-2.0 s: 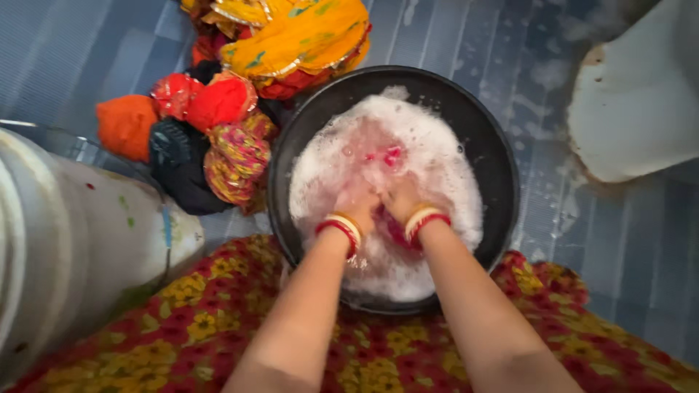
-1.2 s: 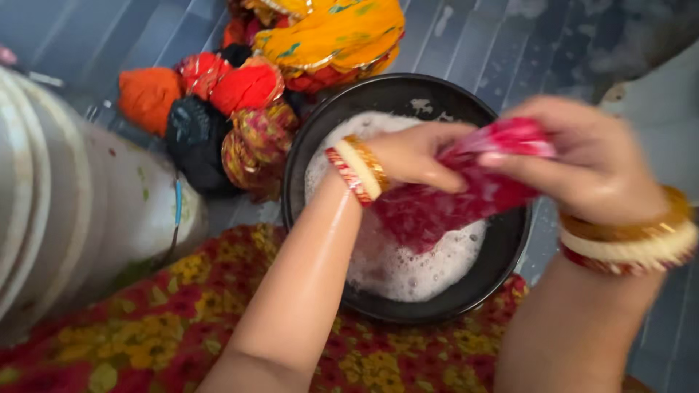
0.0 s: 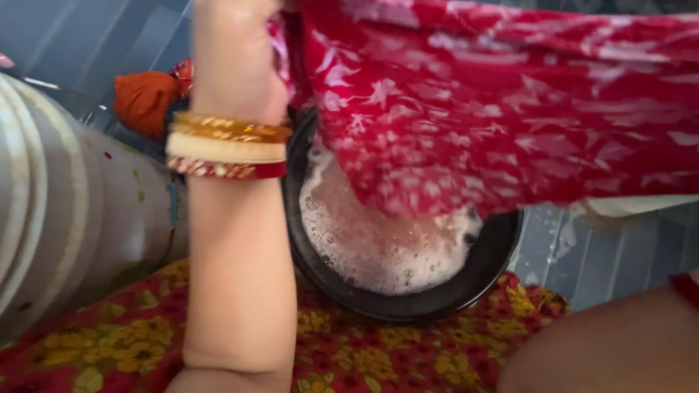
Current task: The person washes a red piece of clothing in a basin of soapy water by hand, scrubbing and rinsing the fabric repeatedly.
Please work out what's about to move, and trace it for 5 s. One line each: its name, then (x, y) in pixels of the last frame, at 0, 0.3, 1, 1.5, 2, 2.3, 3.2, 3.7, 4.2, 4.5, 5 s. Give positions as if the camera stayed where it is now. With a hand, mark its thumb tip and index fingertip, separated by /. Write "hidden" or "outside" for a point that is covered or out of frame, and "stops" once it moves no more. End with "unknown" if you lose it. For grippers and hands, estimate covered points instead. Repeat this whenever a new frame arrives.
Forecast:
red floral garment: (459, 104) (482, 221) (413, 190) (445, 190) (468, 198) (434, 162) (431, 181) (422, 171) (413, 194) (391, 185) (402, 197)
left hand: (301, 14)/outside (333, 139)/(362, 136) (386, 214)/(380, 165) (369, 207)/(354, 188) (422, 167)/(419, 152) (423, 114)/(426, 111) (460, 153)/(458, 140) (416, 147)/(410, 133) (362, 173)/(352, 165) (377, 178)/(366, 178) (353, 160)/(356, 161)
right hand: (428, 164)/(435, 148) (566, 156)/(571, 146) (420, 243)/(407, 187) (420, 222)/(416, 219) (396, 186)/(385, 165) (429, 174)/(422, 145) (443, 148)/(446, 136) (438, 152)/(432, 122) (455, 176)/(461, 168) (392, 200)/(388, 175) (436, 161)/(430, 156)

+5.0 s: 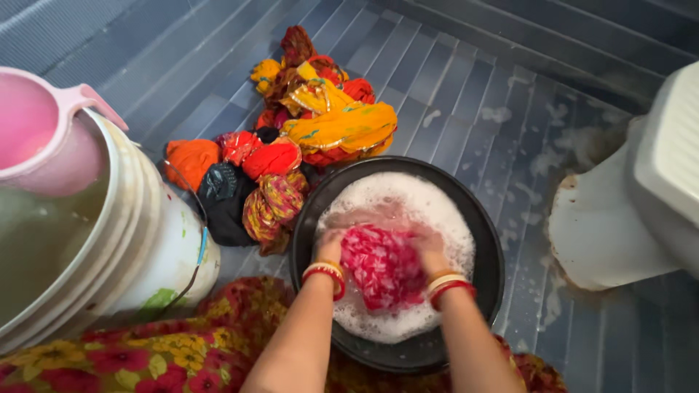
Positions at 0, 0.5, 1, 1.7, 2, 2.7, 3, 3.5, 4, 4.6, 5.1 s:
red floral garment: (382, 265) (399, 275) (403, 265) (407, 192) (378, 243) (390, 235) (435, 213) (420, 239) (407, 222) (364, 246) (386, 267)
left hand: (343, 227)/(346, 227) (401, 238)/(412, 246) (416, 230)/(415, 238) (429, 140)/(430, 139) (385, 208)/(394, 212) (383, 197)/(390, 206) (436, 180)/(437, 190) (411, 273)/(406, 236) (410, 198)/(420, 183) (406, 211)/(410, 210) (361, 283)/(361, 267)
right hand: (414, 237)/(410, 232) (414, 226)/(410, 235) (429, 223)/(428, 230) (391, 256)/(393, 236) (372, 243)/(379, 248) (405, 246)/(402, 222) (385, 249)/(388, 228) (416, 251)/(416, 229) (467, 224)/(460, 206) (368, 229)/(372, 237) (404, 266)/(403, 261)

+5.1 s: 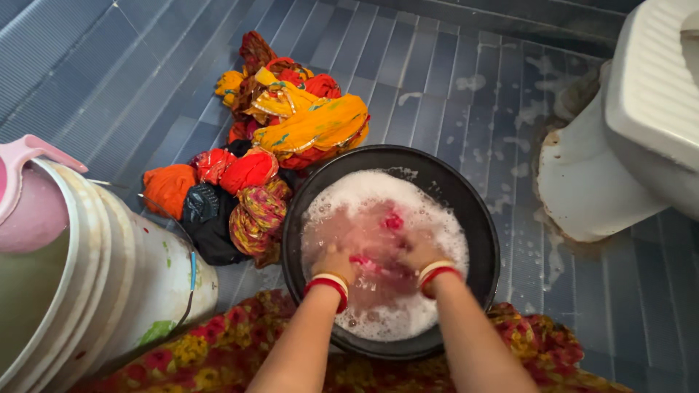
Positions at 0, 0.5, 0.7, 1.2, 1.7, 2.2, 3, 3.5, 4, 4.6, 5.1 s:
red floral garment: (380, 251) (389, 272) (380, 282) (380, 262) (356, 228) (385, 226) (379, 237) (390, 231) (392, 253) (401, 208) (369, 159)
left hand: (357, 273)/(354, 257) (389, 268)/(388, 268) (377, 260)/(366, 260) (335, 220)/(327, 226) (363, 206)/(370, 214) (376, 196)/(382, 209) (363, 206)/(380, 209) (379, 215)/(363, 217) (349, 223)/(351, 218) (424, 195)/(420, 164) (367, 103)/(376, 109)
right hand: (399, 245)/(397, 240) (390, 261)/(396, 259) (400, 250)/(401, 252) (400, 244)/(401, 236) (344, 247)/(352, 237) (387, 208)/(390, 210) (369, 195)/(369, 201) (423, 196)/(432, 189) (316, 257)/(320, 261) (407, 161)/(396, 150) (396, 195)/(391, 182)

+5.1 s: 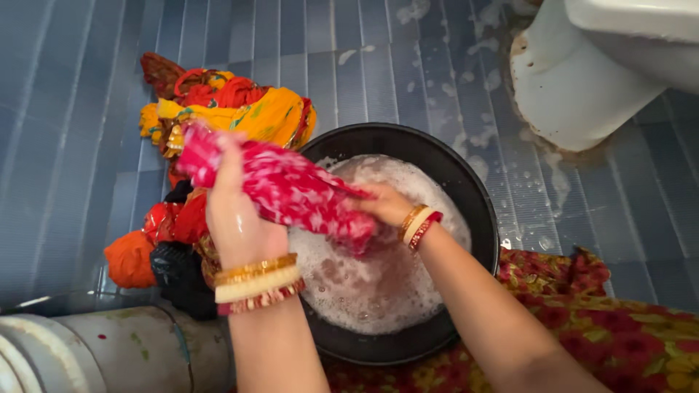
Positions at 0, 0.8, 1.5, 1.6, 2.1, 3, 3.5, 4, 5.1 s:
red floral garment: (286, 188) (316, 212) (284, 210) (242, 178) (372, 246) (390, 251) (396, 241) (350, 210) (369, 251)
left hand: (232, 144)/(252, 141) (293, 177)/(300, 176) (132, 196)/(99, 131) outside (363, 259)/(352, 276) (321, 222)/(330, 217) (337, 201)/(346, 196) (327, 229)/(328, 229) (345, 244)/(332, 247)
right hand: (344, 202)/(334, 189) (326, 215)/(325, 214) (415, 138)/(389, 110) (442, 82)/(427, 37) (410, 216)/(415, 206) (325, 248)/(319, 245) (313, 238)/(326, 240) (352, 232)/(345, 206) (400, 227)/(401, 216)

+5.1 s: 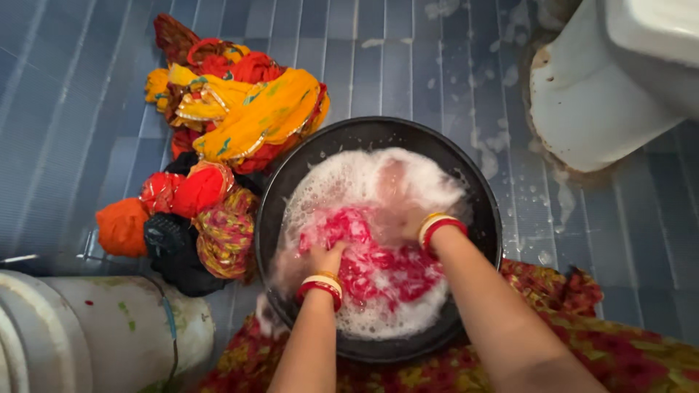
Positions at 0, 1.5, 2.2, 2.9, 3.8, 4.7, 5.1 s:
red floral garment: (369, 253) (386, 221) (321, 179) (353, 230) (349, 188) (389, 206) (336, 240)
left hand: (346, 243)/(332, 244) (342, 232)/(331, 233) (288, 132)/(288, 127) (340, 199)/(349, 199) (347, 185)/(344, 156) (345, 184)/(360, 213) (343, 237)/(352, 240)
right hand: (404, 233)/(406, 222) (422, 166)/(423, 166) (359, 219)/(350, 208) (306, 265)/(308, 243) (376, 212)/(369, 195) (411, 162)/(413, 165) (334, 258)/(342, 258)

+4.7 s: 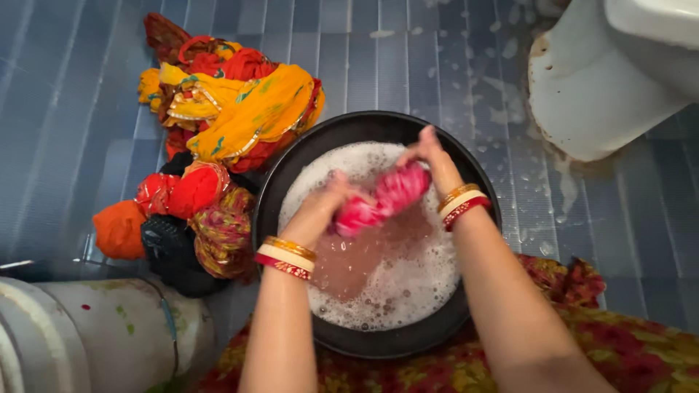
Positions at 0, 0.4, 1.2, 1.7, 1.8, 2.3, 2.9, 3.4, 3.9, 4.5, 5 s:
red floral garment: (382, 199) (331, 233) (400, 140) (482, 116) (497, 132) (362, 181) (384, 227) (385, 235) (363, 242) (384, 215) (352, 232)
left hand: (338, 176)/(353, 205) (337, 230)/(346, 233) (225, 141)/(217, 148) (331, 208)/(323, 181) (303, 199)/(303, 189) (139, 131)/(154, 124) (374, 232)/(360, 235) (355, 244)/(346, 241) (352, 218)/(368, 214) (339, 221)/(331, 222) (343, 215)/(353, 207)
right hand: (405, 155)/(406, 158) (329, 250)/(337, 251) (512, 30)/(476, 34) (619, 43)/(605, 7) (645, 40)/(634, 2) (582, 36)/(555, 22) (377, 250)/(369, 237) (435, 198)/(444, 186) (358, 200)/(366, 214) (418, 170)/(430, 163) (350, 208)/(352, 197)

